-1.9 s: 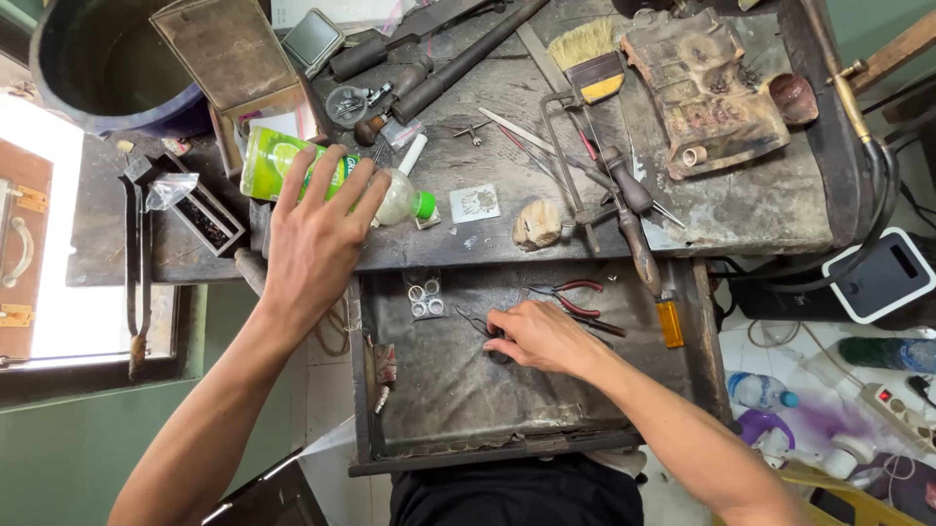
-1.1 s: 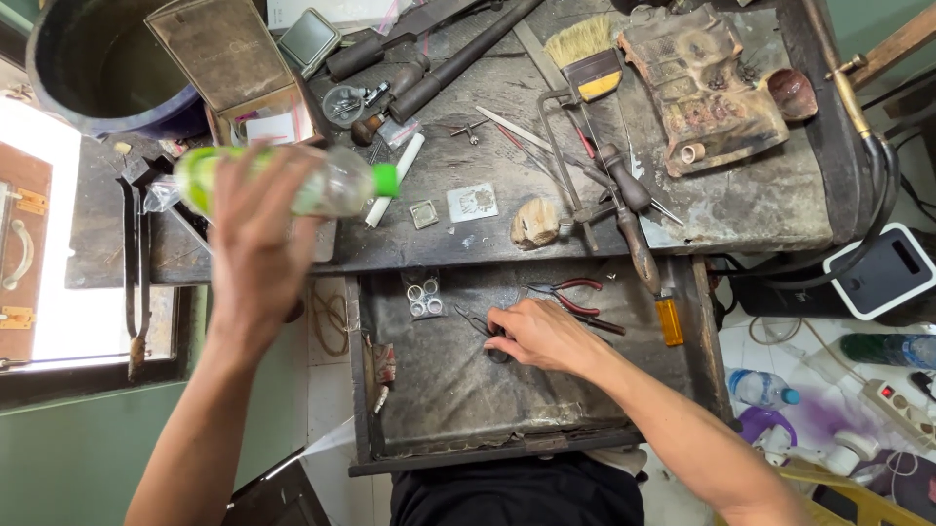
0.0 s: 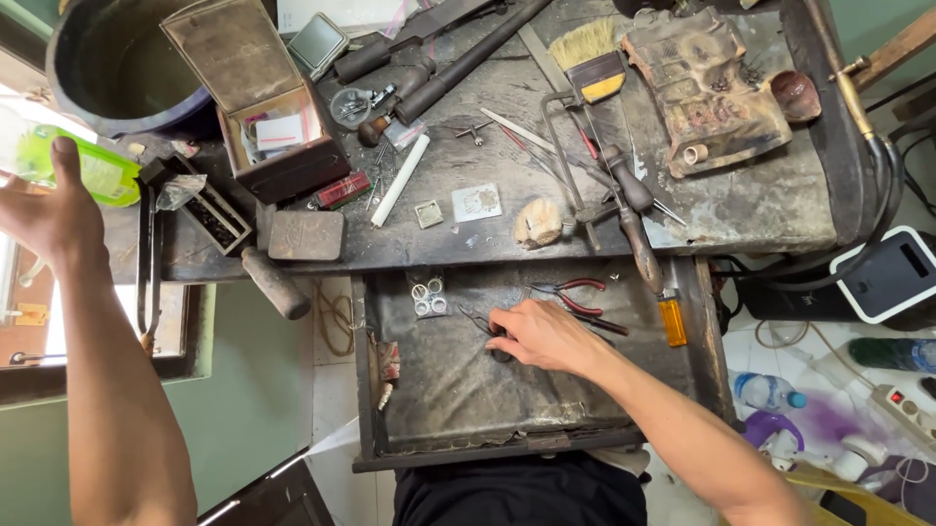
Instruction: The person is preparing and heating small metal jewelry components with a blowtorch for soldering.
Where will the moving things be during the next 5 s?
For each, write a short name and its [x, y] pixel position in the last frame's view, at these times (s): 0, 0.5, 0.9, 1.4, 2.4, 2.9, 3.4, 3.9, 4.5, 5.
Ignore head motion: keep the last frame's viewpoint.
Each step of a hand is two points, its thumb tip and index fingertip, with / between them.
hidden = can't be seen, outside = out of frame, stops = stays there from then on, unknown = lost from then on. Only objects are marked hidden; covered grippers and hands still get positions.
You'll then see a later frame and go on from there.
metal tweezers: [663, 209] [663, 209] [665, 193] [650, 200] [448, 212] [442, 209] [445, 207] [445, 201] [448, 202] [440, 203]
left hand: [63, 137]/outside [382, 236]/[389, 224] [441, 233]/[423, 193] [449, 243]/[422, 197] [445, 243]/[416, 204] stops
right hand: [491, 345]/[507, 332] [561, 264]/[555, 272] [668, 206]/[664, 184] [622, 210]/[623, 200] [439, 210]/[428, 218] [436, 212]/[435, 223] [437, 209]/[433, 219] [440, 205]/[445, 220] [439, 210]/[442, 224] [434, 208]/[431, 214]

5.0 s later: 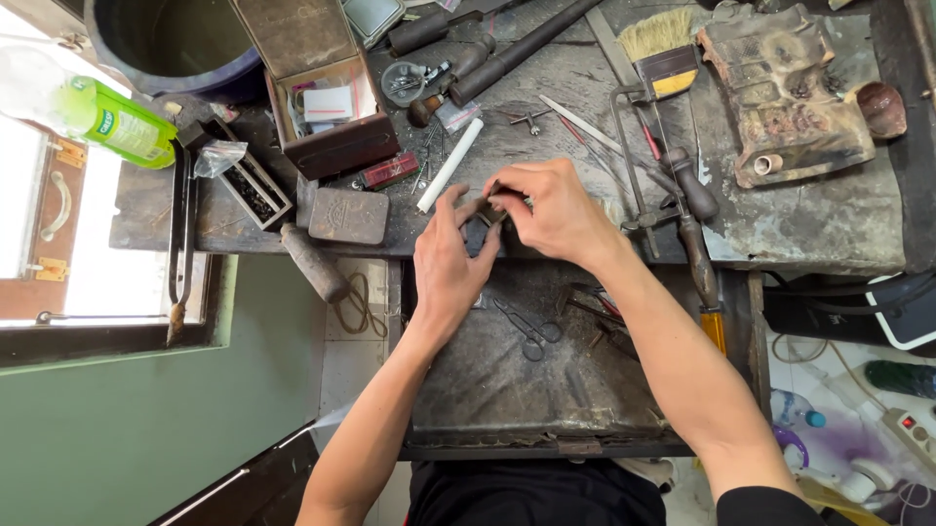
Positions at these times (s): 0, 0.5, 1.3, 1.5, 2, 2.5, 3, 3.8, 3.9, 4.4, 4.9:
metal tweezers: [497, 191] [503, 191] [506, 199] [507, 197] [552, 207] [688, 180] [801, 157] [574, 223] [576, 248] [573, 253] [566, 257]
small tarnished metal ring piece: [766, 164] [766, 164] [766, 164] [766, 164] [766, 164] [766, 164] [778, 156] [476, 190] [478, 186] [479, 182] [462, 180]
left hand: [494, 231]/[467, 190] [501, 226]/[465, 191] [500, 228]/[467, 194] [500, 229]/[468, 194] [493, 215]/[464, 181] [495, 216]/[458, 182] [513, 234]/[498, 204] [487, 191]/[474, 171] [487, 189]/[473, 169] [478, 195]/[476, 168] [464, 189]/[461, 161]
right hand: [491, 196]/[488, 203] [494, 198]/[508, 217] [502, 201]/[497, 206] [502, 198]/[504, 210] [550, 212]/[552, 218] [659, 229]/[661, 224] [770, 153]/[783, 159] [574, 235]/[569, 210] [570, 257]/[571, 234] [572, 259]/[577, 249] [566, 255]/[567, 254]

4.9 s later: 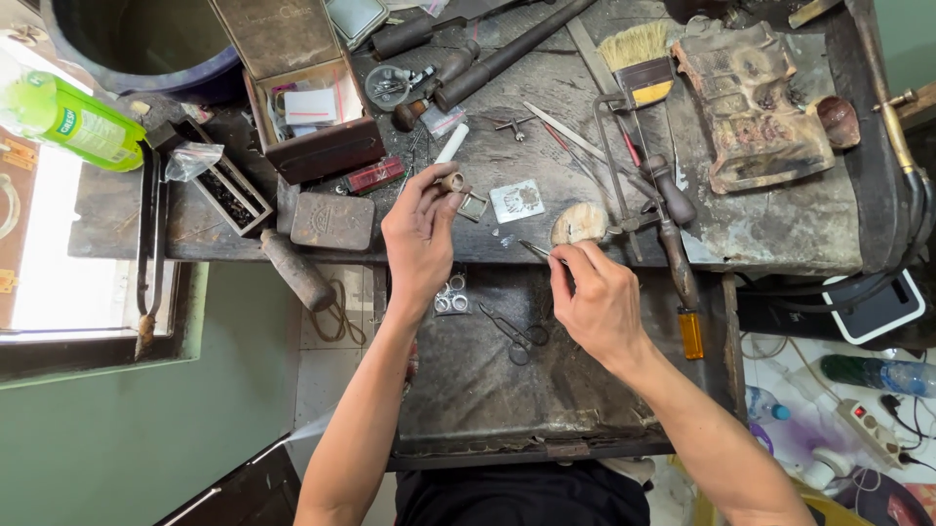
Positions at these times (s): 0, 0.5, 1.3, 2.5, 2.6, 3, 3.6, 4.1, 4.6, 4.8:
metal tweezers: [553, 260] [493, 208] [497, 205] [501, 206] [498, 205] [493, 204] [493, 202] [494, 203] [504, 213] [502, 211]
right hand: [553, 258]/[554, 257] [500, 211]/[502, 211] [504, 212]/[506, 214] [507, 209]/[508, 213] [503, 208]/[504, 212] [495, 202]/[493, 206] [494, 201]/[492, 202] [496, 201]/[495, 202] [506, 214]/[507, 213] [504, 211]/[504, 211]

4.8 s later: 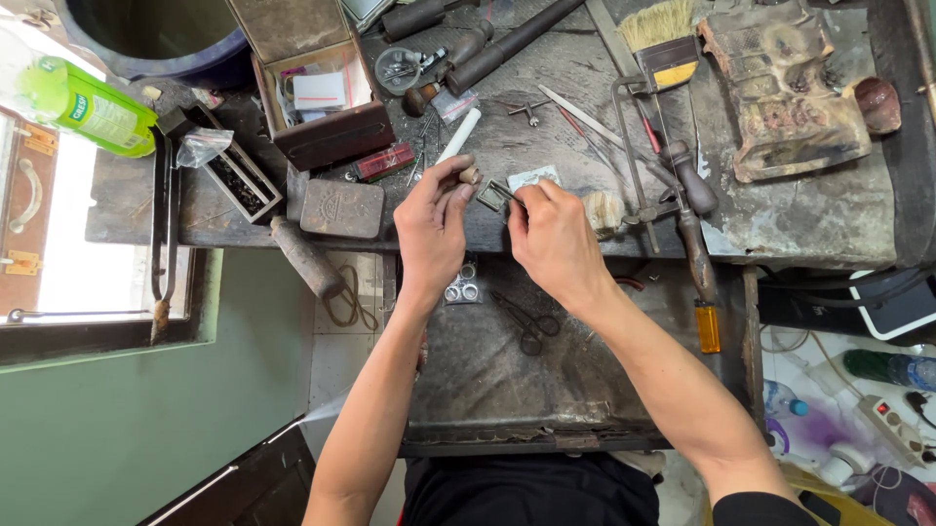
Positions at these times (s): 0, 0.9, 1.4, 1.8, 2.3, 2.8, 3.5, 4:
metal tweezers: [513, 199] [506, 195] [507, 196] [509, 197] [511, 202] [510, 197] [511, 162] [494, 164]
right hand: [515, 199]/[515, 199] [509, 200]/[509, 199] [509, 197]/[508, 196] [511, 197]/[511, 196] [515, 200]/[514, 201] [511, 200]/[511, 197] [525, 169]/[516, 155] [496, 170]/[486, 161]

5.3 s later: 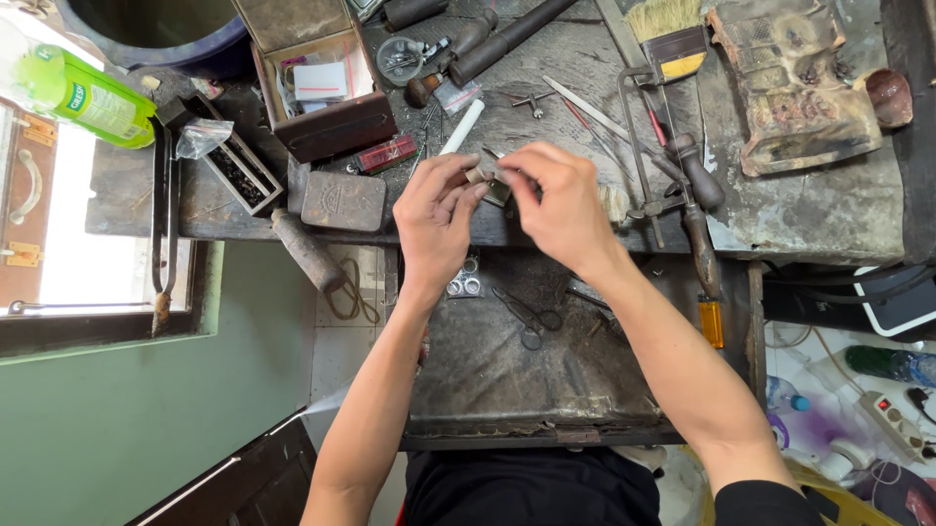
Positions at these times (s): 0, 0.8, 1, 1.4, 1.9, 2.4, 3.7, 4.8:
metal tweezers: [496, 158] [516, 161] [520, 195] [512, 183] stops
right hand: [511, 165]/[498, 164] [518, 169]/[522, 161] [522, 197]/[527, 192] [519, 189]/[519, 189] [510, 186]/[512, 188] [513, 188]/[512, 190] [525, 186]/[525, 188] [516, 190]/[515, 191]

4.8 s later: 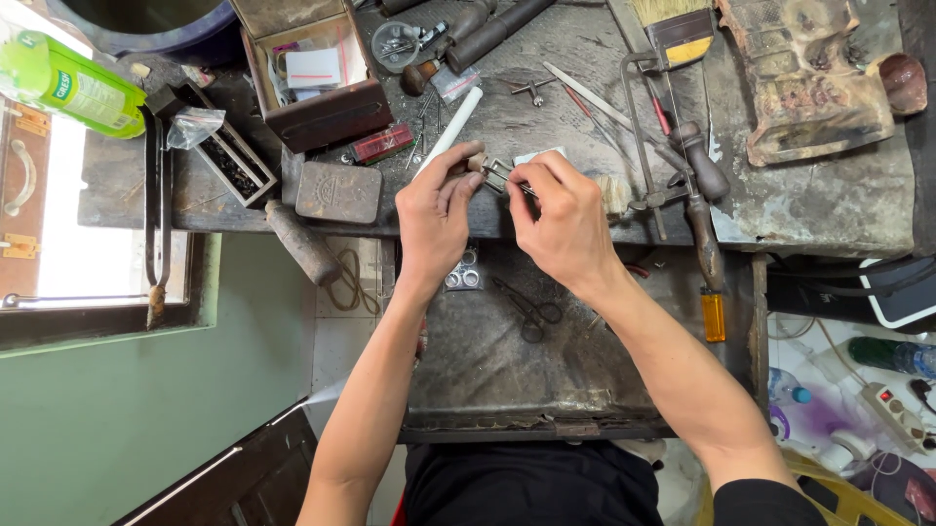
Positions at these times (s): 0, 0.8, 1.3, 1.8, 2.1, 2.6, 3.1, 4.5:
right hand: [514, 180]/[514, 182] [516, 181]/[514, 184] [525, 180]/[522, 176] [521, 185]/[514, 181] [517, 185]/[512, 181] [521, 184]/[515, 179] [518, 179]/[513, 173] [526, 196]/[520, 194]

